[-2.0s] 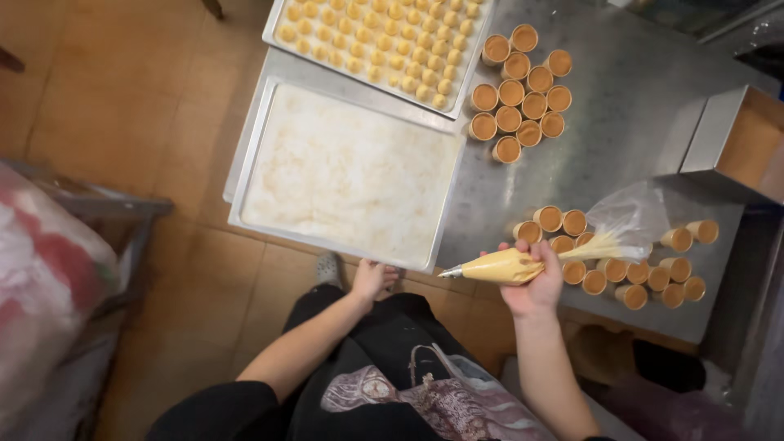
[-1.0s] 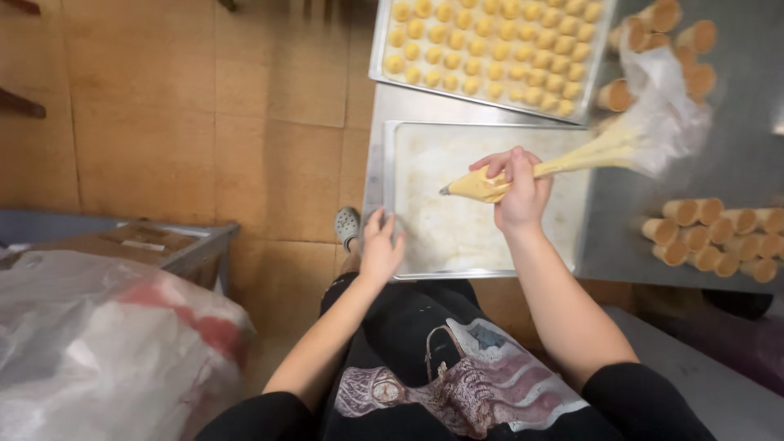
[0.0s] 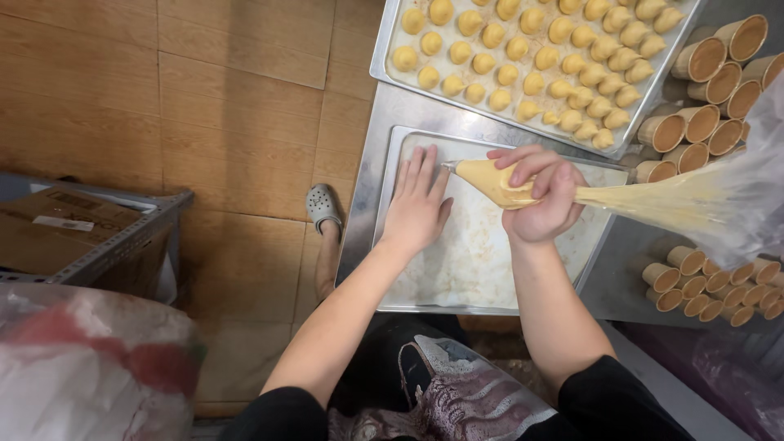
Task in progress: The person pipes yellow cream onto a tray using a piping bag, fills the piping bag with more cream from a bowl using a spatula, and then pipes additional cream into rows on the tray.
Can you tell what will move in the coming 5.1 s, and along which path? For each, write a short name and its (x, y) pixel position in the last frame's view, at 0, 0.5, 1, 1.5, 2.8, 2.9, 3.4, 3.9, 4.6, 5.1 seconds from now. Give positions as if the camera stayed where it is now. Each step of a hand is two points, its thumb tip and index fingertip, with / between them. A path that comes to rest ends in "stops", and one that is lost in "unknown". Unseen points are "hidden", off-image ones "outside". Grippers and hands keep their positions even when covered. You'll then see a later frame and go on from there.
clear piping bag of yellow cream: (557, 192) (532, 207) (527, 201) (522, 200) (537, 198) (538, 198) (565, 211) (567, 211) (559, 208) (561, 207)
left hand: (449, 202)/(445, 170) (460, 196)/(486, 193) (460, 174)/(491, 172) (460, 172)/(490, 171) (467, 171)/(496, 173) (467, 170)/(497, 173) (484, 177)/(512, 178) (495, 178)/(525, 180) stops
right hand: (567, 169)/(539, 195) (535, 182)/(511, 207) (529, 176)/(507, 198) (523, 175)/(503, 199) (543, 173)/(516, 196) (542, 173)/(516, 197) (579, 190)/(541, 204) (577, 189)/(542, 209) (569, 183)/(541, 207) (571, 183)/(544, 209)

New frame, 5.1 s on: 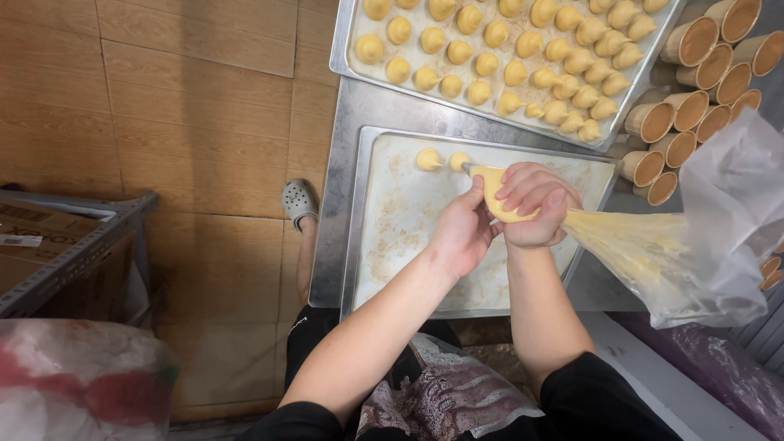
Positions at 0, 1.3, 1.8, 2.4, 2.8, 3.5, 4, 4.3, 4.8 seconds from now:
clear piping bag of yellow cream: (548, 213) (570, 215) (570, 214) (573, 217) (609, 228) (596, 216) (597, 214) (600, 215) (636, 229)
left hand: (476, 178)/(506, 179) (496, 182)/(525, 180) (495, 179)/(527, 179) (497, 179)/(526, 182) (518, 184)/(548, 189) (517, 181)/(546, 184) (518, 181)/(548, 183) (520, 180)/(550, 183) (542, 185)/(571, 191)
right hand: (559, 193)/(529, 218) (587, 194)/(550, 217) (585, 192)/(551, 219) (590, 195)/(554, 220) (637, 211)/(589, 225) (616, 195)/(581, 220) (618, 192)/(584, 218) (627, 192)/(587, 219) (671, 210)/(620, 228)

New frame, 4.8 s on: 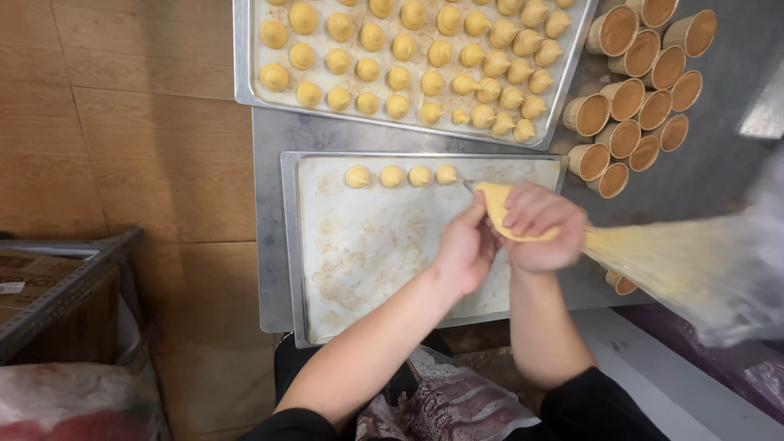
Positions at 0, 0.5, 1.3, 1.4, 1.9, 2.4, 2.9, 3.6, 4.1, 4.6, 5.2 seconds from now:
clear piping bag of yellow cream: (564, 232) (560, 218) (560, 214) (561, 215) (566, 217) (592, 220) (577, 211) (580, 211) (583, 213) (608, 216) (588, 206)
left hand: (477, 193)/(507, 197) (483, 193)/(507, 194) (484, 189)/(509, 190) (485, 188)/(509, 190) (488, 191)/(513, 193) (511, 193)/(537, 193) (502, 190)/(530, 191) (505, 190)/(532, 193) (509, 192)/(533, 195) (532, 195)/(556, 197) (523, 189)/(549, 192)
right hand: (582, 211)/(541, 233) (570, 201)/(535, 223) (569, 193)/(535, 220) (570, 194)/(536, 221) (575, 199)/(541, 225) (615, 199)/(573, 213) (592, 190)/(557, 212) (599, 188)/(562, 213) (595, 189)/(565, 217) (630, 197)/(591, 208) (603, 181)/(573, 203)

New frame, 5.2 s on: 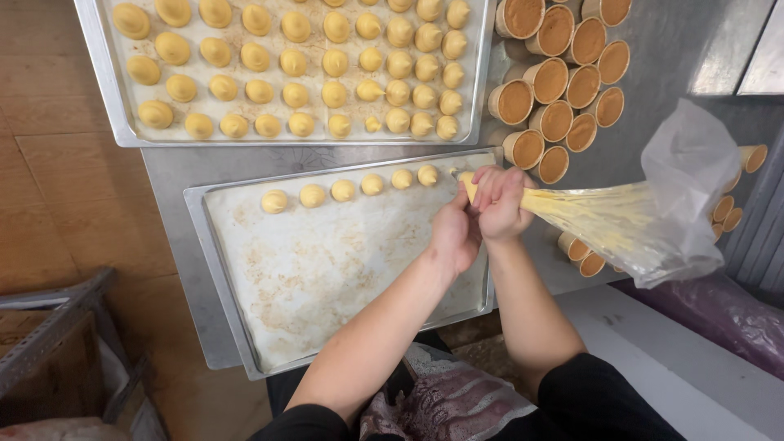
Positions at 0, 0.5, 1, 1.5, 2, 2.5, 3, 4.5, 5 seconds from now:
clear piping bag of yellow cream: (521, 197) (534, 204) (622, 263) (639, 313) (643, 323) (639, 339) (532, 426) hidden hidden
left hand: (461, 185)/(488, 185) (470, 188)/(494, 188) (471, 241)/(473, 232) (463, 217)/(437, 175) (469, 209)/(453, 176) (449, 268)/(461, 239) (169, 408)/(213, 349) unknown
right hand: (521, 173)/(500, 198) (541, 182)/(514, 202) (661, 248)/(606, 258) (669, 294)/(622, 304) (666, 303)/(622, 314) (664, 316)/(617, 328) (577, 398)/(521, 427) unknown

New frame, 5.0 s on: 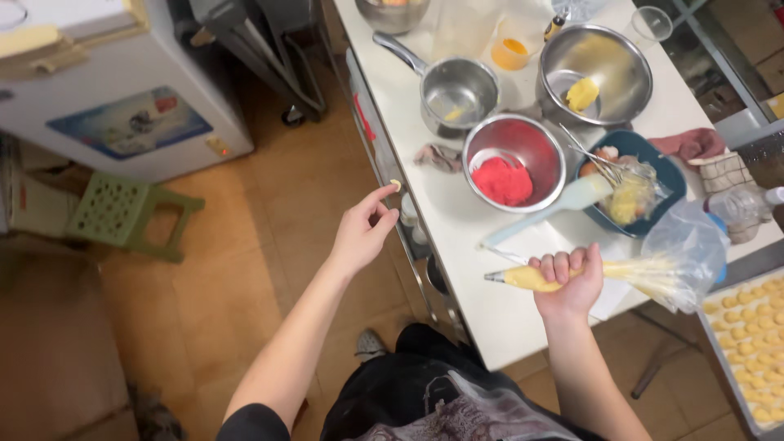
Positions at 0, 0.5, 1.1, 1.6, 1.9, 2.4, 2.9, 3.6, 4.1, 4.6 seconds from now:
clear piping bag of yellow cream: (588, 272) (525, 150) (428, 87) (399, 45) (402, 39) (412, 123) (486, 436) outside outside outside
left hand: (395, 216)/(396, 190) outside outside outside outside (331, 46)/(353, 53) (429, 359)/(489, 383) outside outside outside
right hand: (597, 247)/(578, 269) (538, 130)/(515, 146) (450, 79)/(422, 81) (425, 38)/(397, 41) (429, 32)/(399, 36) (439, 124)/(412, 112) (483, 404)/(501, 419) outside outside outside

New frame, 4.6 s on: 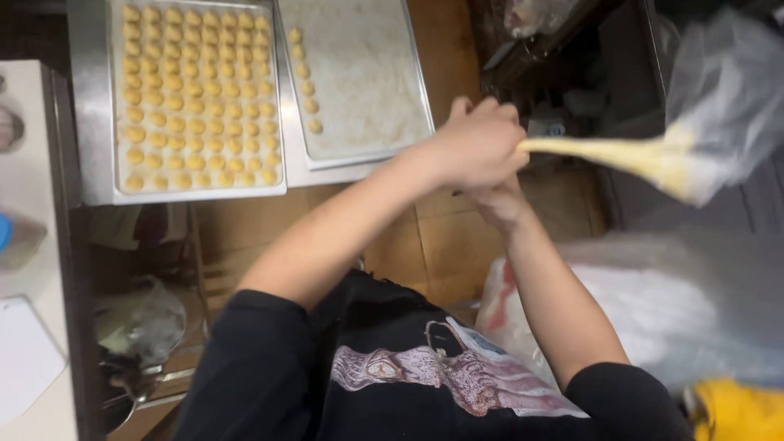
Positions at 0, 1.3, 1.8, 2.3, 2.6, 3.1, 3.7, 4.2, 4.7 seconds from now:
clear piping bag of yellow cream: (527, 146) outside outside outside outside outside (346, 71) (345, 83) (346, 82)
left hand: (518, 159)/(508, 159) (427, 88)/(413, 85) (377, 26)/(377, 23) (313, 11)/outside (313, 5)/outside (348, 38)/(357, 24) (348, 110)/(348, 94) (347, 117)/(348, 101) (346, 113)/(349, 103)
right hand: (474, 184)/(472, 135) outside outside outside outside outside/(345, 6) (325, 87)/(342, 94) (326, 100)/(343, 100) (325, 100)/(344, 99)

